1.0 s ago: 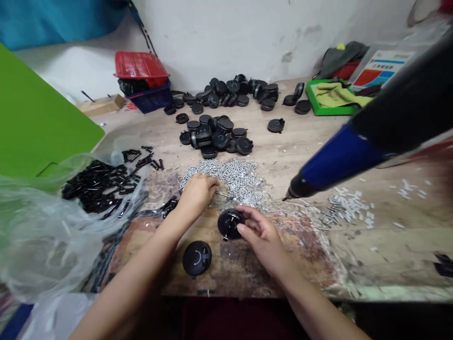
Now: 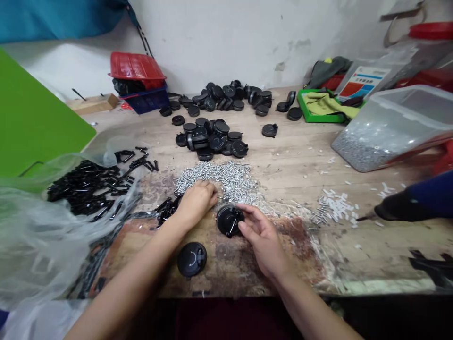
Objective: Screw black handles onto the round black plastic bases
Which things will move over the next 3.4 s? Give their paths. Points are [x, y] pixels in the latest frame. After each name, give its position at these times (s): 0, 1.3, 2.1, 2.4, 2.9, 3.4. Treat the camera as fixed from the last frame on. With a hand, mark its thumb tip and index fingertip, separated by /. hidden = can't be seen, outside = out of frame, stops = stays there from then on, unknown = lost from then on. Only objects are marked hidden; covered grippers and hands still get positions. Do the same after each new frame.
round black plastic base with handle: [230, 221] [229, 238] [227, 244] [220, 244] [202, 246] [206, 243]
left hand: [216, 196]/[215, 196] [220, 232]/[224, 230] [216, 248]/[225, 238] [229, 275]/[223, 230] [212, 253]/[201, 230] [214, 255]/[204, 225]
right hand: [239, 224]/[239, 207] [239, 237]/[233, 219] [234, 243]/[229, 222] [230, 242]/[228, 222] [210, 243]/[208, 222] [212, 242]/[211, 222]

